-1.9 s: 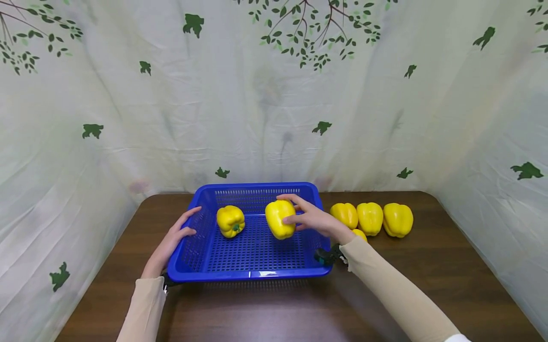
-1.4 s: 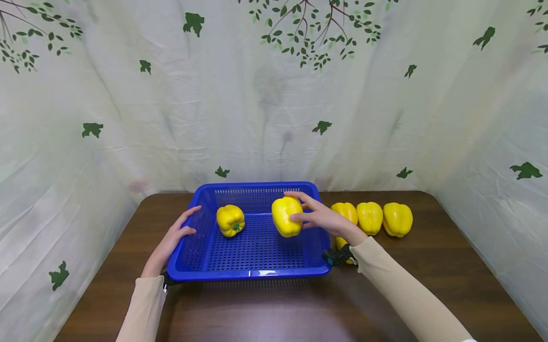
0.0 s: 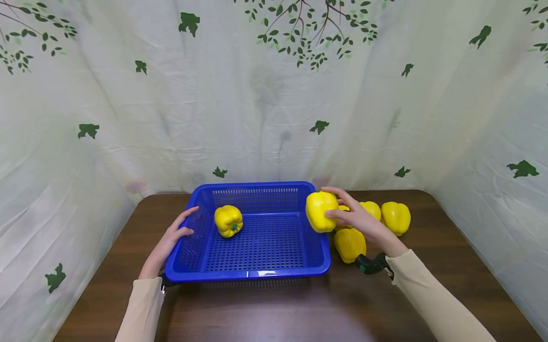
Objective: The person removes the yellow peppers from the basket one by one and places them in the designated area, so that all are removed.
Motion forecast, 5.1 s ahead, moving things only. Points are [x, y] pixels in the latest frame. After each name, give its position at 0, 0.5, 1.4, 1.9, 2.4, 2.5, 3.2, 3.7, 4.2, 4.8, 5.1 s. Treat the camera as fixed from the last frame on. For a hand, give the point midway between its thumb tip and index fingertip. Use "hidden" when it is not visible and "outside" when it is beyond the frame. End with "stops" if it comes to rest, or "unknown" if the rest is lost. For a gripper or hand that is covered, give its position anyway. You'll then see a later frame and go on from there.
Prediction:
yellow bell pepper: [322, 212] [339, 215] [364, 224] [375, 229] [381, 238] [382, 240] [380, 250] stops
right hand: [316, 200] [332, 203] [359, 212] [372, 217] [378, 226] [379, 228] [375, 238] [377, 235] [378, 224] [364, 216] [351, 213]

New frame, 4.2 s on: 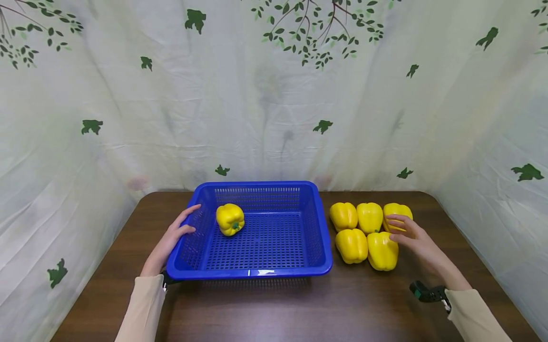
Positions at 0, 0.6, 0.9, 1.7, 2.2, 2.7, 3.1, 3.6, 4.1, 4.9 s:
right hand: [381, 225] [367, 217] [354, 213] [319, 201] [294, 195] [272, 199] [257, 204] [243, 210] [229, 216] [223, 217]

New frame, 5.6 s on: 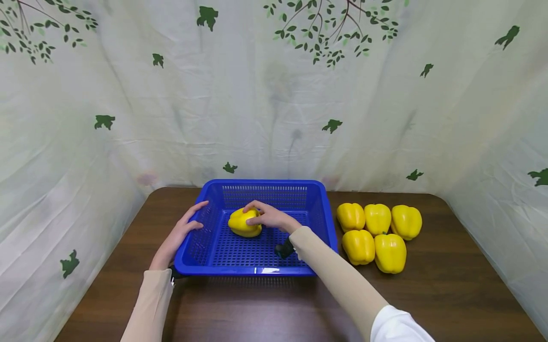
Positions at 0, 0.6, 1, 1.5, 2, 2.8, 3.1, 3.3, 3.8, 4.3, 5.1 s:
yellow bell pepper: [245, 222] [245, 222] [248, 220] [255, 215] [264, 214] [284, 213] [290, 212] [297, 212] [315, 210] [332, 211] [362, 217]
right hand: [237, 217] [238, 213] [240, 210] [247, 205] [257, 203] [275, 200] [282, 198] [289, 198] [308, 195] [327, 198] [356, 206]

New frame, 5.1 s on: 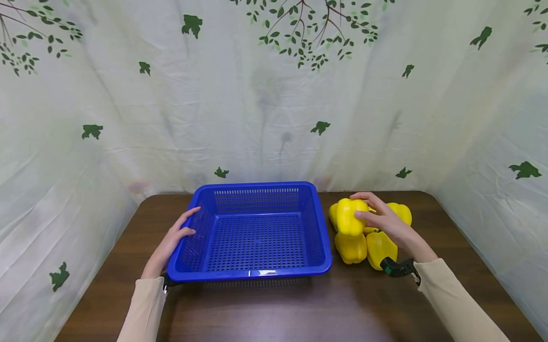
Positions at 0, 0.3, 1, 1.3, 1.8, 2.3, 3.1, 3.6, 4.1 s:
yellow bell pepper: [352, 217] [359, 219] [378, 222] [388, 225] [403, 232] [415, 239] [412, 250] stops
right hand: [345, 205] [352, 208] [371, 208] [382, 211] [399, 216] [411, 223] [408, 233] [407, 234] [411, 225]

